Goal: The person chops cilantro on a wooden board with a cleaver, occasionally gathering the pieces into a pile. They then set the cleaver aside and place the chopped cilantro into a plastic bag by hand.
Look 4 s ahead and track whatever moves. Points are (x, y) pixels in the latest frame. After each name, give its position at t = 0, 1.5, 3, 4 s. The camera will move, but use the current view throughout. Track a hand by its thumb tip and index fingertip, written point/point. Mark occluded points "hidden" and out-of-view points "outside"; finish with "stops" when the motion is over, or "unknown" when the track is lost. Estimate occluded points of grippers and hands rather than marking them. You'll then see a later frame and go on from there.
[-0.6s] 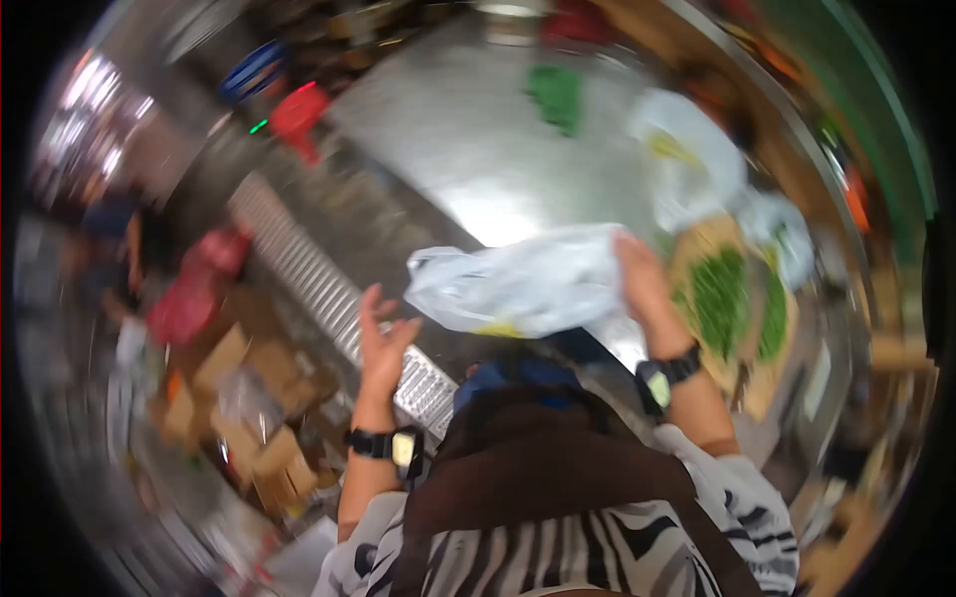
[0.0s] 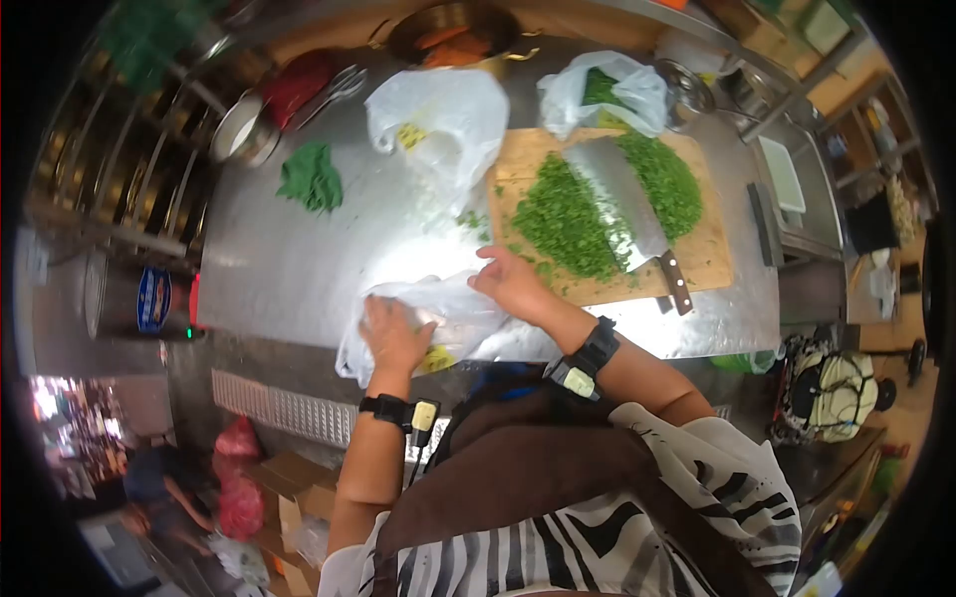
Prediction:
white plastic bag with yellow label: (430, 321) (416, 239) stops
left hand: (428, 325)/(396, 304) (398, 252)/(405, 232) (396, 272)/(391, 259) (439, 310)/(437, 289)
right hand: (471, 276)/(479, 256) (435, 232)/(431, 202) (537, 186)/(537, 187) (543, 252)/(544, 249)

